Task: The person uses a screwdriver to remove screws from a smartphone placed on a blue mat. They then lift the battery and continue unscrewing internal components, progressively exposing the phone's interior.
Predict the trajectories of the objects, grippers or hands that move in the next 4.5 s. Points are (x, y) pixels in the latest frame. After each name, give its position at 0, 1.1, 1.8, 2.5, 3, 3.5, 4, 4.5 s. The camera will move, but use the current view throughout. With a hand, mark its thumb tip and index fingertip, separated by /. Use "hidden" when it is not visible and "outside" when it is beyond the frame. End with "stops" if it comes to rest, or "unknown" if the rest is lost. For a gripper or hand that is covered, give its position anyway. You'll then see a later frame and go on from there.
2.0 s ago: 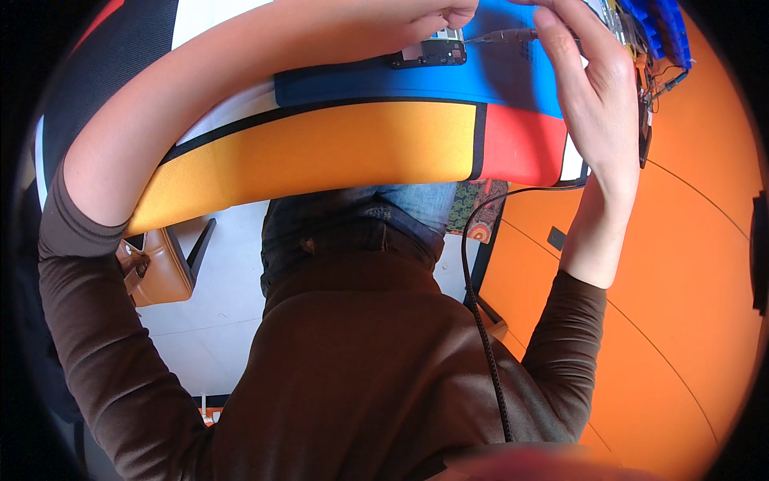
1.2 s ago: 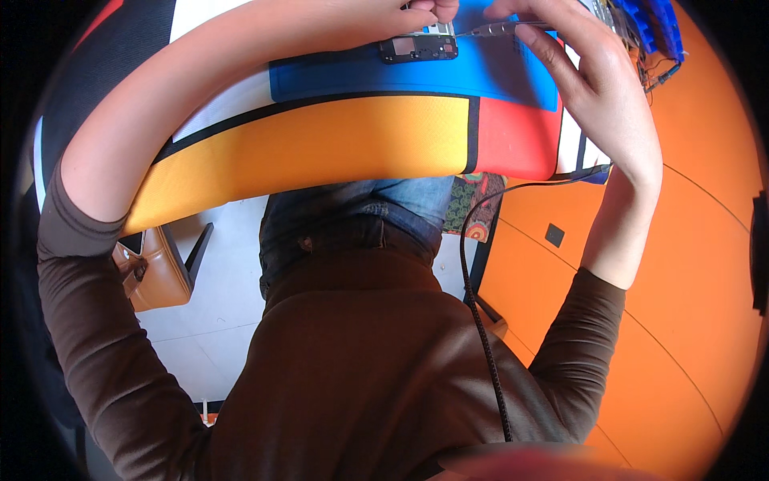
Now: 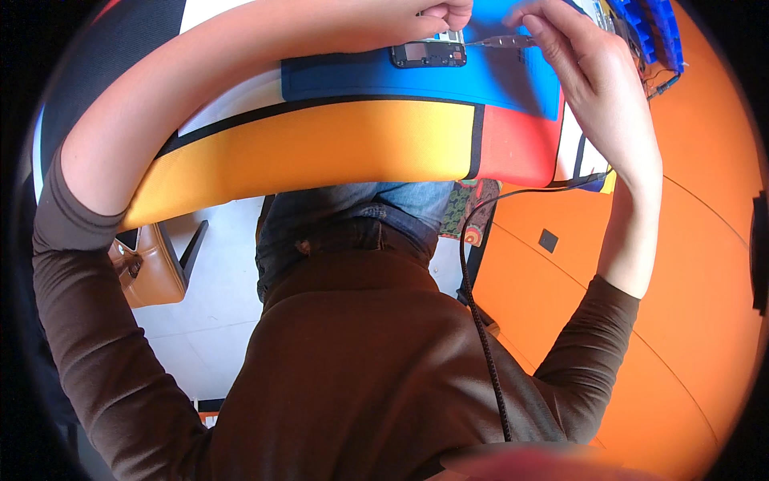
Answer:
right hand: (525, 28)/(527, 29) (499, 12)/(529, 31) (523, 36)/(549, 45) (524, 44)/(546, 35) (513, 29)/(529, 29) (534, 29)/(537, 31) (535, 31)/(535, 27) (545, 19)/(535, 18)

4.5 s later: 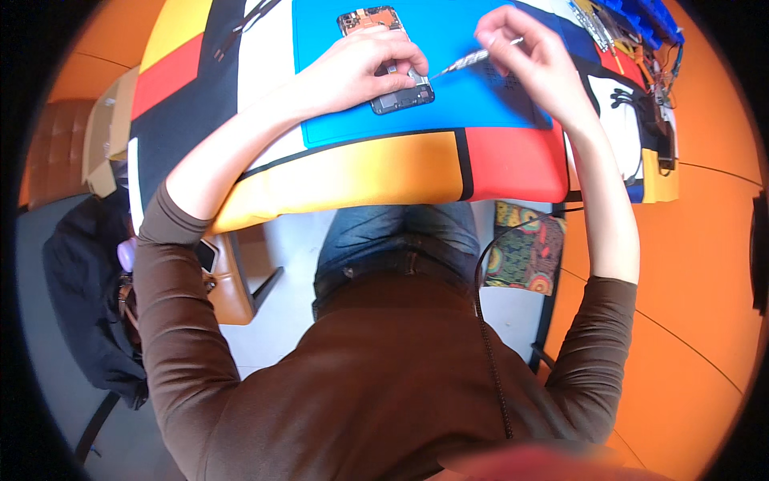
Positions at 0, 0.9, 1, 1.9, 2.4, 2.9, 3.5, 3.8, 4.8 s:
silver precision screwdriver: (478, 57) (485, 25) (475, 27) hidden hidden hidden (481, 74) (484, 80) (479, 74)
left hand: (412, 81)/(420, 70) (410, 87)/(412, 78) (411, 87)/(414, 78) outside outside (408, 71)/(416, 63) (408, 115)/(420, 87) stops
right hand: (482, 37)/(479, 40) (512, 6)/(513, 14) (518, 7)/(518, 15) (556, 8)/(559, 17) (565, 9)/(564, 15) (572, 10)/(557, 3) (486, 57)/(479, 66) (493, 67)/(487, 69) (481, 64)/(482, 69)

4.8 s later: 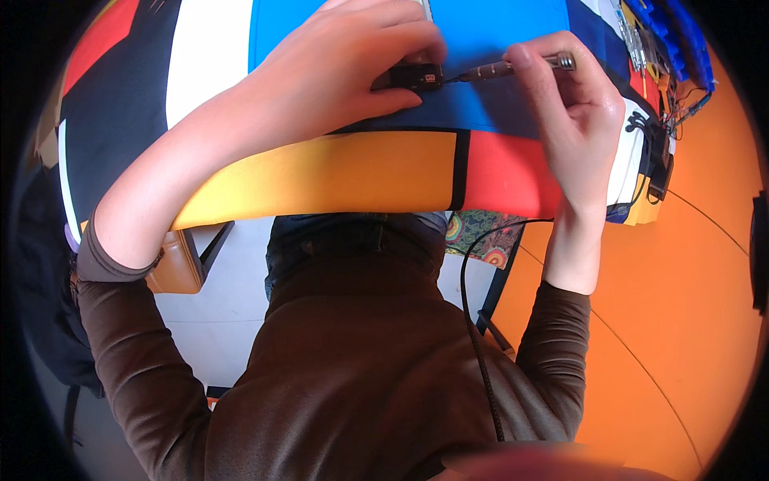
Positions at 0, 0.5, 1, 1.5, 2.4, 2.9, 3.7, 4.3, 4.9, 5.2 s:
silver precision screwdriver: (511, 67) (501, 69) (484, 72) (496, 71) (498, 68) (501, 65) (495, 64) (497, 69) stops
left hand: (398, 101)/(430, 63) (407, 98)/(435, 63) (402, 95)/(431, 58) (417, 91)/(433, 55) (411, 89)/(430, 55) stops
right hand: (519, 57)/(516, 62) (495, 60)/(509, 64) (478, 75)/(518, 74) (494, 65)/(535, 69) (489, 61)/(522, 65) (501, 63)/(535, 58) (497, 72)/(526, 61) (493, 62)/(529, 65) (509, 80)/(515, 64) (497, 66)/(517, 58)

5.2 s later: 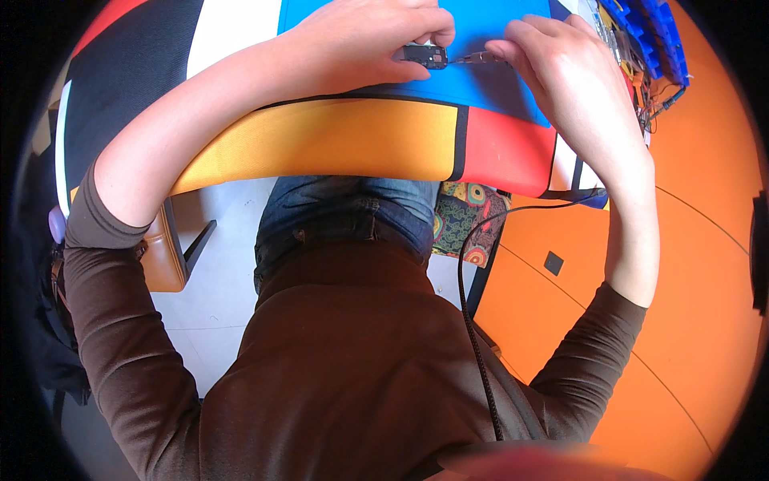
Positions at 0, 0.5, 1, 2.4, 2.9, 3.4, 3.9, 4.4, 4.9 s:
silver precision screwdriver: (493, 57) (491, 54) (489, 60) (522, 65) (564, 39) (569, 44) (574, 44) (580, 50) (570, 49)
left hand: (413, 73)/(434, 42) (414, 69)/(438, 43) (429, 65)/(437, 53) (439, 56)/(446, 51) (387, 115)/(384, 106) outside outside (385, 58)/(395, 18) (392, 69)/(386, 36)
right hand: (495, 50)/(511, 45) (504, 61)/(520, 57) (502, 72)/(522, 68) (534, 76)/(533, 67) (570, 48)/(567, 43) (579, 51)/(571, 46) (580, 56)/(576, 51) (586, 60)/(580, 55) (577, 58)/(570, 53)

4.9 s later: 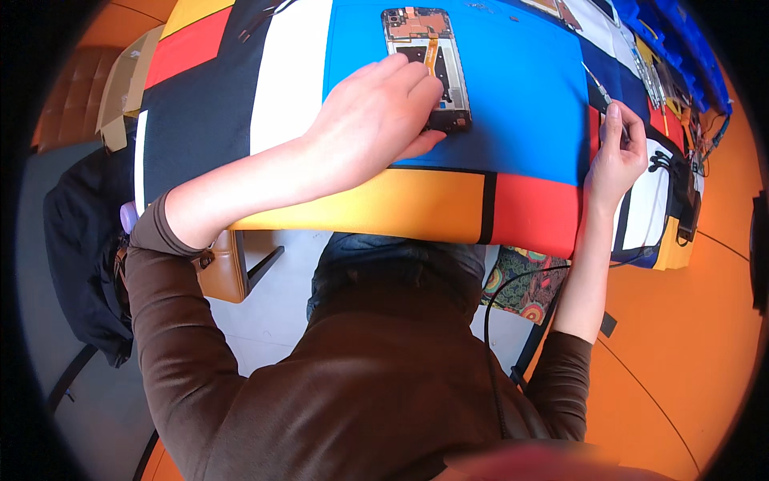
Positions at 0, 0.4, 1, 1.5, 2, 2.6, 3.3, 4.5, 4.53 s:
silver precision screwdriver: (606, 96) (604, 93) (611, 102) (608, 105) (632, 75) outside outside outside outside
left hand: (430, 135)/(420, 105) (404, 103)/(420, 75) (391, 86)/(393, 56) (383, 98)/(396, 59) (383, 91)/(398, 44) (396, 69)/(418, 34) (398, 75)/(418, 35) (413, 61)/(419, 31) (414, 60)/(421, 31)
right hand: (613, 106)/(607, 101) (617, 102)/(606, 101) (619, 111)/(610, 107) (619, 115)/(609, 109) (651, 87)/(646, 84) outside outside outside outside

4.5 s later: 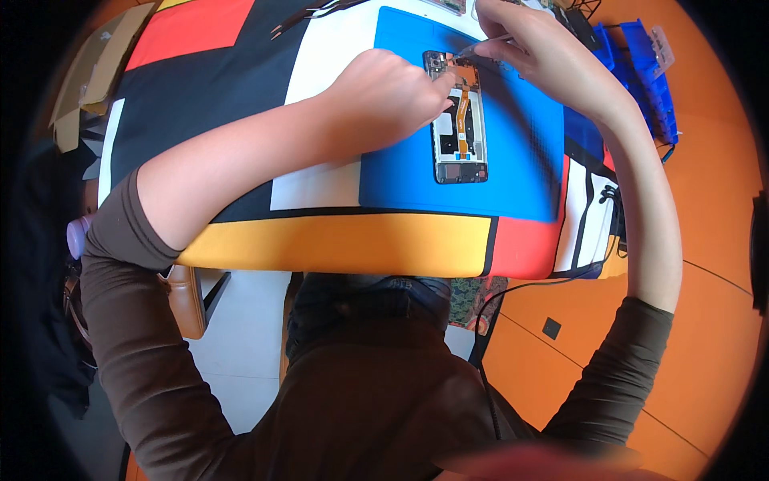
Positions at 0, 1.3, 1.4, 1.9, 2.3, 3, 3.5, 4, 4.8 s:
silver precision screwdriver: (479, 47) (490, 49) (488, 46) (497, 43) (495, 46) (496, 47) (500, 48) (496, 48) (492, 50)
right hand: (464, 27)/(501, 39) (489, 27)/(508, 34) (488, 26)/(504, 34) (510, 18)/(519, 27) (507, 23)/(516, 28) (506, 18)/(514, 27) (509, 19)/(517, 24) (508, 23)/(516, 27) (494, 33)/(501, 30)

